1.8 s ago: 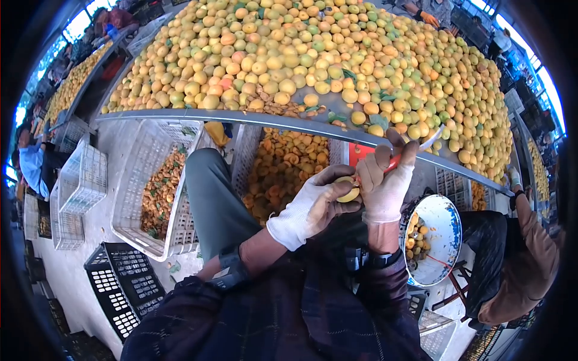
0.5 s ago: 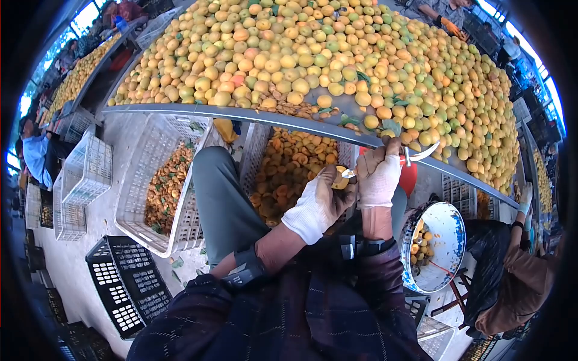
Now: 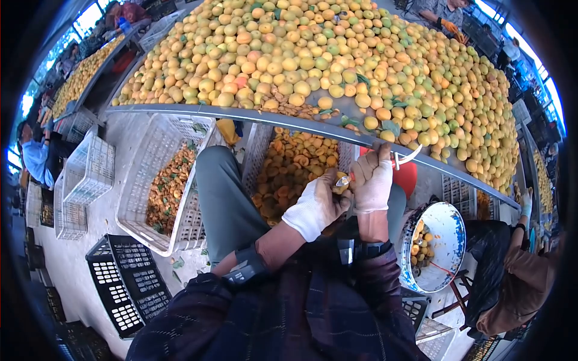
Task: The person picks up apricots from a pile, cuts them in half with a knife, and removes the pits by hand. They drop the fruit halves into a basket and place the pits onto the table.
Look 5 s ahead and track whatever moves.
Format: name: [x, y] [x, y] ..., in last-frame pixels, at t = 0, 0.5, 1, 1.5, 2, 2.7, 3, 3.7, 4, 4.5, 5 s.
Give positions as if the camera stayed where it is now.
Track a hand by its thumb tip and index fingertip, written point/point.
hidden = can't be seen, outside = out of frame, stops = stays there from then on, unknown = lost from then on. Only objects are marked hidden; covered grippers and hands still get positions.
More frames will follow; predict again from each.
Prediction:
curved knife with red handle: [390, 164] [364, 162] [362, 171] [352, 189] [384, 154] [366, 188] [362, 191] [366, 200] [370, 203] [370, 213] [376, 220]
yellow apricot: [340, 183] [343, 163] [341, 163] hidden hidden hidden hidden hidden hidden hidden hidden
yellow apricot: [325, 103] [325, 103] [325, 103] [341, 119] [365, 145] [355, 158] [355, 164] [363, 182] [367, 184] [361, 192] [353, 202]
left hand: [333, 168]/[340, 173] [341, 170]/[341, 163] [331, 151]/[330, 147] [334, 104]/[326, 98] [357, 157]/[363, 131] [339, 149]/[358, 153] [340, 155]/[360, 162] [360, 184]/[365, 174] [363, 188]/[372, 180] [361, 195]/[367, 186] [350, 214]/[359, 201]
right hand: [388, 143]/[377, 148] [343, 165]/[347, 155] [345, 164]/[341, 173] [338, 186]/[337, 182] [367, 157]/[366, 150] [360, 193]/[365, 183] [355, 195]/[361, 187] [357, 205]/[355, 200] [366, 202]/[360, 198] [360, 216]/[355, 212] [367, 227]/[367, 219]

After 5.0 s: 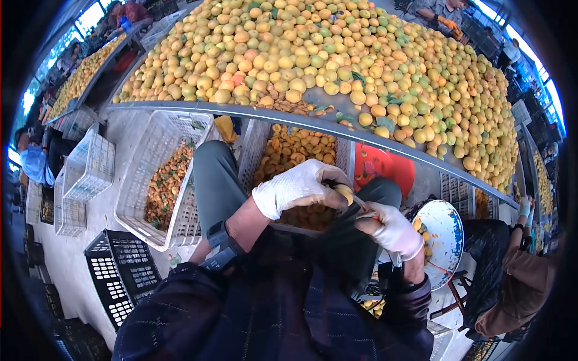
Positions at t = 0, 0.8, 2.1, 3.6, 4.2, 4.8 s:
curved knife with red handle: [368, 214] [417, 162] [381, 135] [394, 154] [356, 156] [358, 183]
yellow apricot: [343, 194] [353, 189] [321, 162] [334, 173] [339, 151] hidden
left hand: [340, 206]/[350, 193] [347, 178]/[361, 181] [311, 145]/[322, 154] [332, 162]/[336, 163] [334, 156]/[334, 158] [354, 117]/[358, 99]
right hand: [359, 220]/[359, 212] [440, 152]/[411, 136] [369, 115]/[363, 123] [394, 134]/[384, 151] [343, 151]/[346, 151] [344, 179]/[343, 174]

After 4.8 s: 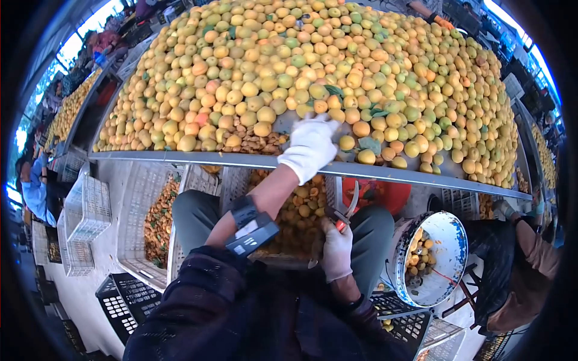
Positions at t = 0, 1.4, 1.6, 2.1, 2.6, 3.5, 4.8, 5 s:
curved knife with red handle: [342, 222] [324, 240] [327, 239] [334, 244] [335, 254] [384, 248] [384, 200] [385, 196]
yellow apricot: [347, 143] [307, 211] [312, 214] [324, 232] [319, 241] [314, 243] [319, 242] [316, 237]
left hand: [331, 146]/[334, 123] [283, 201]/[321, 202] [286, 210]/[324, 204] [317, 243]/[334, 221] [313, 251]/[329, 230] [313, 258]/[327, 236] [312, 227]/[334, 234] [313, 223]/[332, 225]
right hand: [326, 220]/[325, 213] [314, 246]/[325, 230] [316, 245]/[327, 228] [322, 255]/[321, 243] [323, 262]/[321, 251] [366, 258]/[359, 252] [404, 185]/[373, 179] [382, 181]/[361, 179]

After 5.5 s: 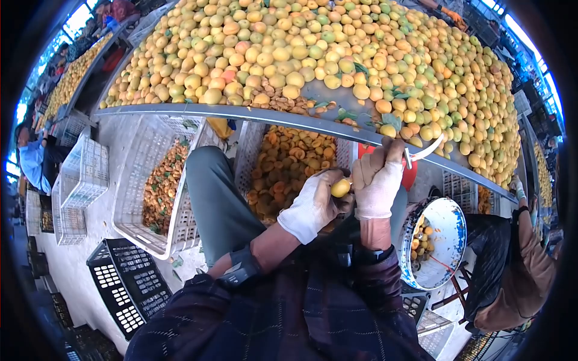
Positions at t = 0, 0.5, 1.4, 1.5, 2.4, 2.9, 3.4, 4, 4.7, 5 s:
curved knife with red handle: [402, 160] [382, 171] [384, 170] [376, 167] [407, 169] [393, 177] [390, 177] [381, 179] [382, 168] [358, 169]
yellow apricot: [341, 187] [316, 166] [334, 196] [333, 195] [333, 182] [331, 189] [335, 193] [305, 159] [325, 184] [309, 165]
left hand: [337, 171]/[344, 170] [307, 144]/[319, 145] [329, 176]/[335, 171] [331, 177]/[339, 172] [323, 163]/[333, 170] [322, 171]/[328, 170] [329, 182]/[335, 179] [293, 144]/[307, 150] [315, 171]/[326, 168] [304, 154]/[312, 151]
right hand: [403, 140]/[386, 151] [373, 149]/[359, 150] [365, 152]/[357, 153] [358, 153]/[354, 151] [402, 143]/[386, 143] [386, 151]/[373, 157] [380, 153]/[370, 166] [369, 161]/[362, 165] [373, 143]/[362, 155] [343, 158]/[340, 161]

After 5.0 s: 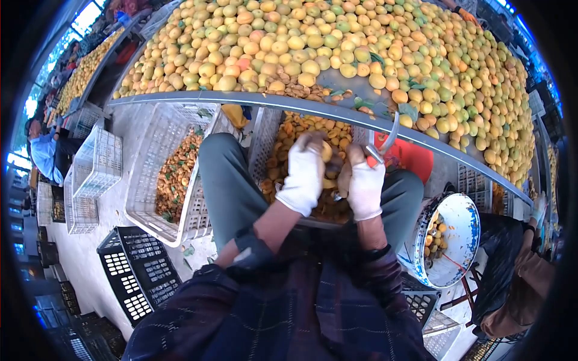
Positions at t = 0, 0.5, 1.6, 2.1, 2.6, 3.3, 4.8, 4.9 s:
curved knife with red handle: [374, 156] [420, 162] [416, 152] [420, 157] [426, 139] [369, 114] [389, 143] [396, 152]
yellow apricot: [324, 152] [346, 168] [353, 170] [347, 161] [342, 151] hidden hidden hidden
yellow-orange apricot: [306, 79] [306, 79] [306, 79] [306, 79] [306, 79] [306, 79] [364, 124] [361, 129]
left hand: [320, 141]/[328, 138] [328, 146]/[350, 154] [338, 145]/[345, 151] [359, 161]/[360, 154] [331, 135]/[346, 141] [347, 96]/[357, 95] [358, 124]/[367, 113] [352, 126]/[367, 121]
right hand: [359, 144]/[356, 148] [411, 133]/[398, 133] [398, 137]/[393, 137] [414, 129]/[403, 151] [415, 109]/[405, 112] [346, 116]/[347, 108] [365, 141]/[368, 118] [376, 153]/[384, 129]

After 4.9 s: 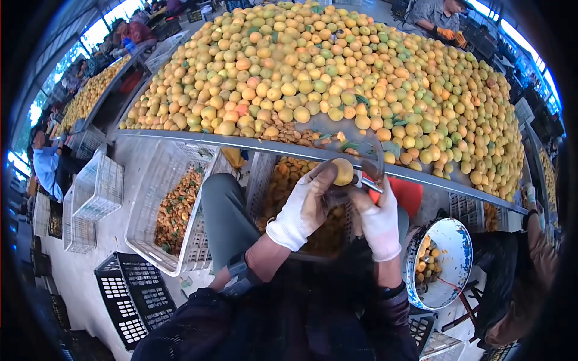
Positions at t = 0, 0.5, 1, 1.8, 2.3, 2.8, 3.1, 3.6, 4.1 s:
curved knife with red handle: [373, 189] [359, 217] [363, 219] [369, 225] [368, 225] [370, 228] [370, 236] [368, 247] [369, 256]
yellow-orange apricot: [340, 171] [348, 188] [360, 196] [362, 201] [363, 204] [366, 207] [369, 215] [360, 230] [351, 239]
left hand: [332, 169]/[347, 164] [332, 183]/[358, 178] [348, 197]/[368, 186] [351, 202]/[366, 192] [353, 205]/[371, 201] [355, 207]/[372, 199] [361, 217]/[373, 204] [358, 236]/[367, 225] [351, 254]/[356, 238]
right hand: [354, 191]/[362, 169] [353, 222]/[357, 212] [355, 224]/[362, 213] [363, 229]/[364, 224] [362, 228]/[363, 223] [364, 231]/[367, 225] [363, 239]/[367, 228] [360, 251]/[359, 242] [359, 262]/[363, 254]

